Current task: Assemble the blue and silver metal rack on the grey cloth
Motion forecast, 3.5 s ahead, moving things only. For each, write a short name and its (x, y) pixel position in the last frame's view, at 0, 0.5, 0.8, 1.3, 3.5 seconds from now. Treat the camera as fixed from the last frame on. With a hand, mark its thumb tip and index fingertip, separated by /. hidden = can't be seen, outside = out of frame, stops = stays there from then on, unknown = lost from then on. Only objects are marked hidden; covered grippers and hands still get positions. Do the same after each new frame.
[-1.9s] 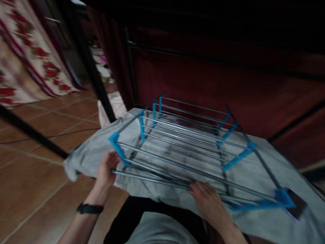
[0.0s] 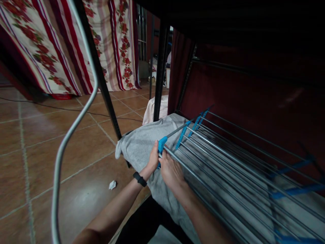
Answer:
blue and silver metal rack: (223, 175) (222, 175) (222, 174) (222, 175) (239, 189)
right hand: (160, 159)/(162, 150) (165, 158)/(163, 152) (164, 159)/(163, 152) (165, 158)/(162, 151) (199, 201)/(192, 183)

